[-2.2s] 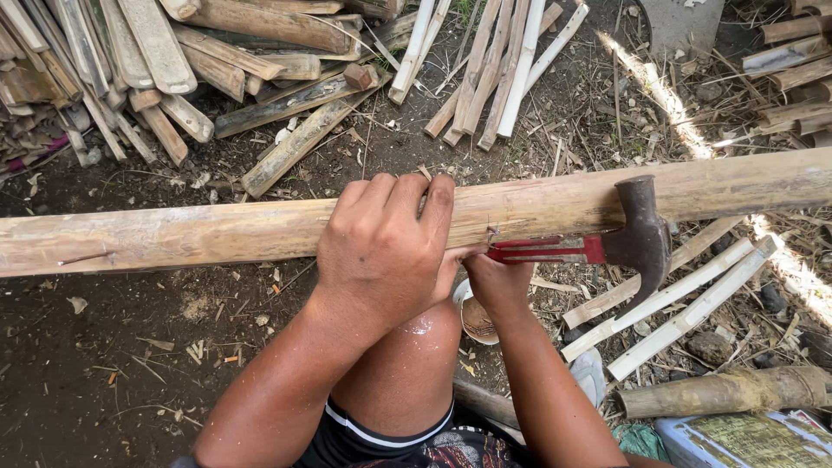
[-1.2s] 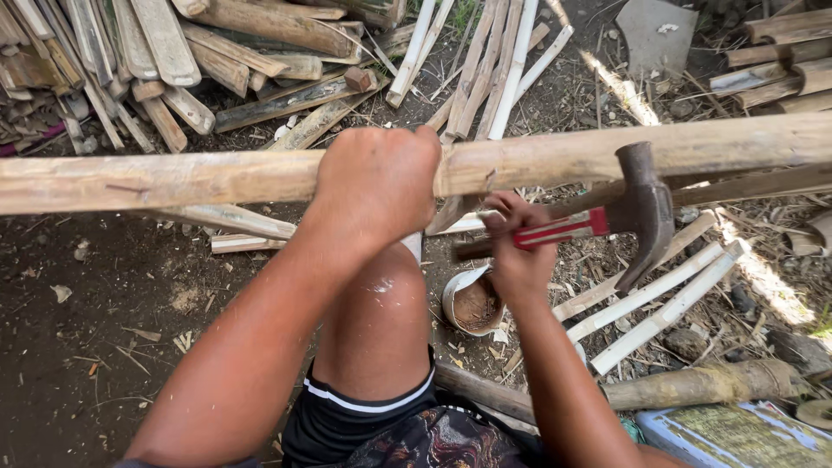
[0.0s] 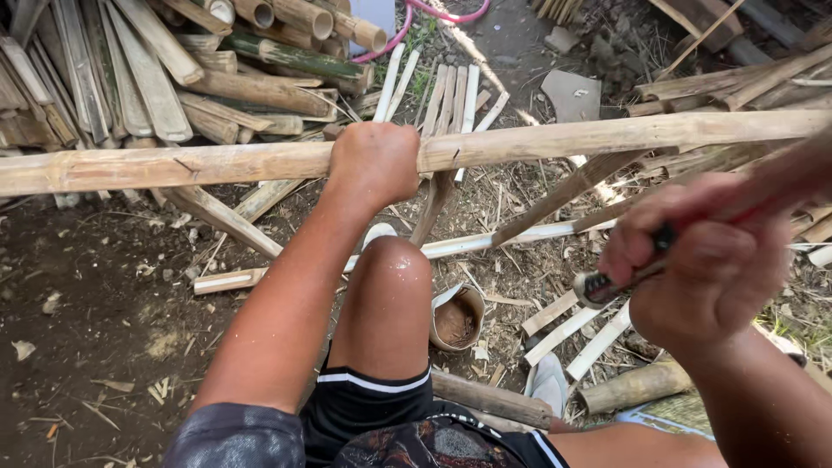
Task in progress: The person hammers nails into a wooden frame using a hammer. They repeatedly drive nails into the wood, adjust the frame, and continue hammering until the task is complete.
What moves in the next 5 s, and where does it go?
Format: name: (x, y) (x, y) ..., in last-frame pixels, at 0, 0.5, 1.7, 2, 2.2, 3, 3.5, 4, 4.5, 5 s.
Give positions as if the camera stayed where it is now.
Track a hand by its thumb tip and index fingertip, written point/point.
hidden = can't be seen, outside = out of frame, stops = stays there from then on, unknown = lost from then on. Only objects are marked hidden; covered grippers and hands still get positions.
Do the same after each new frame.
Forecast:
claw hammer with red handle: (741, 202) (704, 190) (777, 172) (536, 152) (536, 164) (517, 185) (522, 174) (535, 169) (550, 214) (596, 252)
bamboo frame with long rail and slats: (455, 151) (455, 149) (457, 146) (459, 147) (459, 152) (458, 156) (458, 156) (458, 156) (459, 201) (479, 202)
left hand: (398, 169)/(401, 157) (398, 170)/(400, 157) (400, 164)/(401, 152) (401, 169)/(403, 157) (423, 176)/(424, 133) (476, 335)/(473, 329) (466, 332)/(463, 325) (514, 293)/(515, 289) (461, 181)/(470, 175) (468, 198)/(475, 194)
right hand: (641, 209)/(609, 211) (601, 212)/(581, 214) (600, 205)/(580, 206) (549, 211)/(553, 227) (546, 207)/(556, 208) (535, 226)/(543, 213) (529, 220)/(537, 217) (536, 217)/(548, 216) (549, 268)/(558, 270) (599, 309)/(575, 291)

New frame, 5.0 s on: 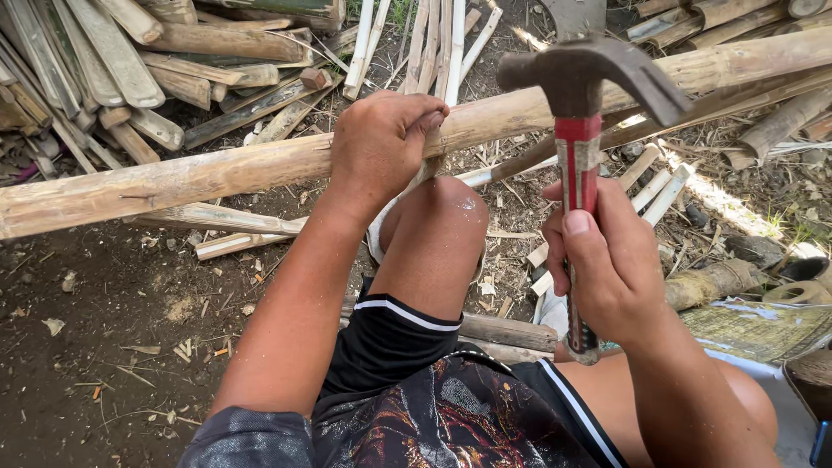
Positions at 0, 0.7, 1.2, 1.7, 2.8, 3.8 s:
claw hammer with red handle: (577, 153) (521, 127) (730, 122) (658, 97) (743, 47) outside
left hand: (436, 114)/(443, 109) (437, 117)/(440, 112) (391, 151)/(379, 131) (385, 148)/(381, 137) (386, 143)/(382, 132) (387, 151)/(382, 134)
right hand: (582, 216)/(557, 202) (528, 183)/(523, 186) (618, 193)/(588, 152) (564, 197)/(563, 202) (629, 171)/(598, 186) (698, 217)/(630, 200)

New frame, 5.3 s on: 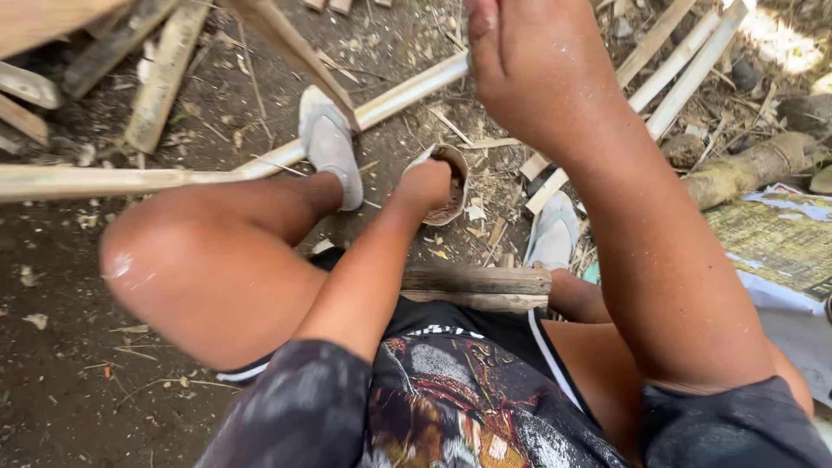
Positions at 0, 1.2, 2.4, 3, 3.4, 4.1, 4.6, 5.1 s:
claw hammer with red handle: hidden outside outside outside outside (25, 203) (162, 180) (140, 211)
bamboo frame with long rail and slats: (299, 52) (299, 52) (299, 52) outside outside outside outside outside
left hand: (445, 193)/(443, 183) (417, 183)/(416, 172) outside outside outside outside outside outside

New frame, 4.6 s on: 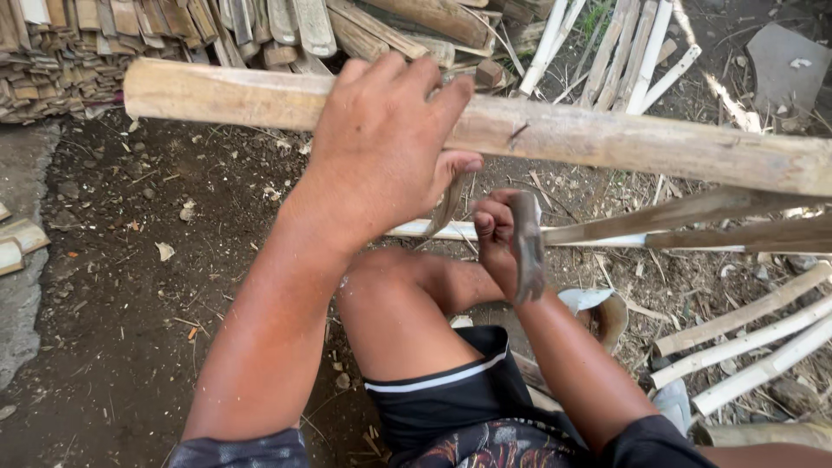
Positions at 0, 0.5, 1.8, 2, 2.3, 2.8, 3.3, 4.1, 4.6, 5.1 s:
claw hammer with red handle: (523, 244) (517, 262) (545, 288) (548, 285) (544, 287) (541, 293) (541, 290) (649, 283) (732, 167) outside
bamboo frame with long rail and slats: (709, 153) (700, 151) (662, 162) (677, 174) (687, 184) (695, 187) (699, 183) (754, 199) (694, 176) (784, 199)
left hand: (475, 171)/(466, 84) (483, 171)/(462, 98) (457, 188)/(431, 149) (467, 212)/(429, 162) (459, 205)/(426, 172) (470, 211)/(433, 174) (480, 192)/(438, 164) (469, 189)/(444, 161) (437, 161)/(444, 141) (437, 162)/(448, 140)
right hand: (474, 216)/(480, 215) (464, 200)/(482, 212) (472, 230)/(489, 216) (476, 233)/(489, 220) (482, 236)/(494, 227) (489, 235)/(495, 227) (495, 233)/(500, 229) (570, 264)/(573, 273) (749, 290)/(723, 279) outside/(774, 284)

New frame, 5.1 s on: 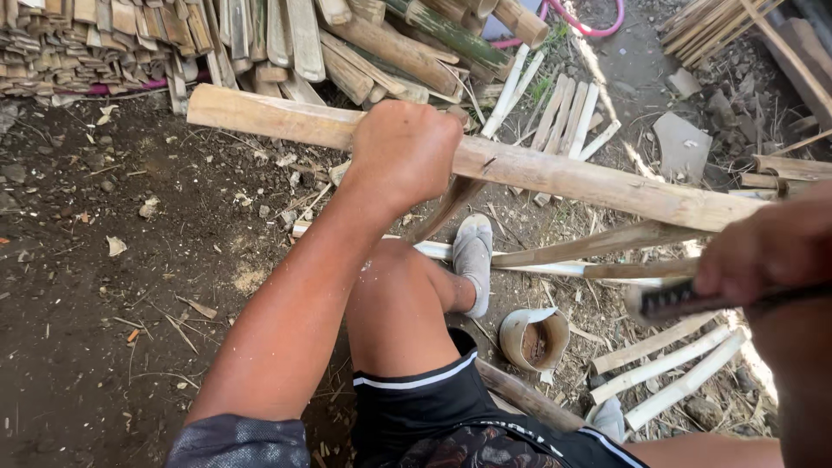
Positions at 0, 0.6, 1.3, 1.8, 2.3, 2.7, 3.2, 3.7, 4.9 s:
claw hammer with red handle: (741, 292) (575, 165) (639, 195) (576, 173) (669, 153) (620, 163) (748, 278) (718, 236) (710, 241)
bamboo frame with long rail and slats: (676, 205) (714, 216) (719, 214) (745, 221) (749, 215) (720, 204) (587, 211) stops
left hand: (431, 156)/(441, 141) (427, 159)/(450, 143) (428, 155)/(434, 150) (429, 158)/(434, 151) (432, 152)/(435, 145) (426, 141)/(432, 133) (550, 302)/(563, 282) (567, 365)/(564, 359) (629, 334)/(625, 315)
right hand: (705, 202)/(669, 239) (621, 221)/(622, 246) (660, 232)/(632, 261) (606, 229)/(608, 237) (642, 218)/(640, 232) (647, 222)/(652, 233) (733, 289)/(746, 282) (717, 286)/(744, 273) (713, 280)/(730, 269)

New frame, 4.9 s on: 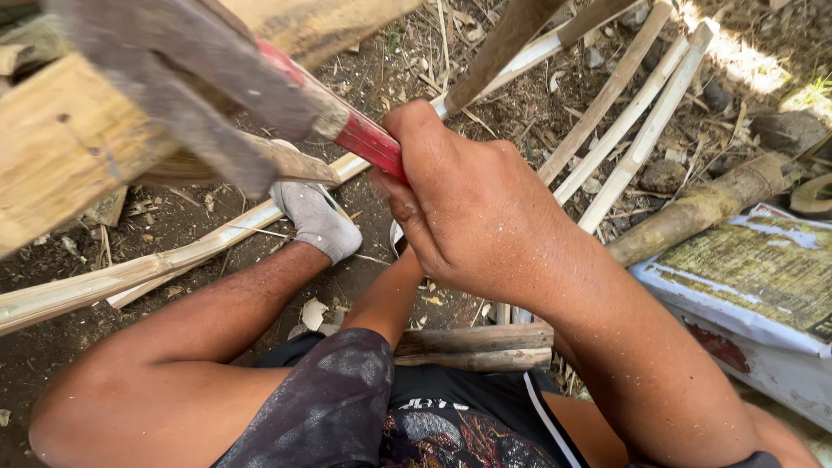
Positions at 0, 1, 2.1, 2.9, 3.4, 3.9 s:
claw hammer with red handle: (318, 114) (413, 21) outside outside outside outside
bamboo frame with long rail and slats: (325, 20) (325, 20) (345, 58) outside outside outside
thin metal nail: hidden (337, 319) outside outside outside outside
left hand: (461, 205)/(457, 172) (305, 322)/(320, 304) outside outside outside outside
right hand: (381, 182)/(397, 138) (419, 108)/(429, 76) (31, 461)/(84, 388) outside outside outside

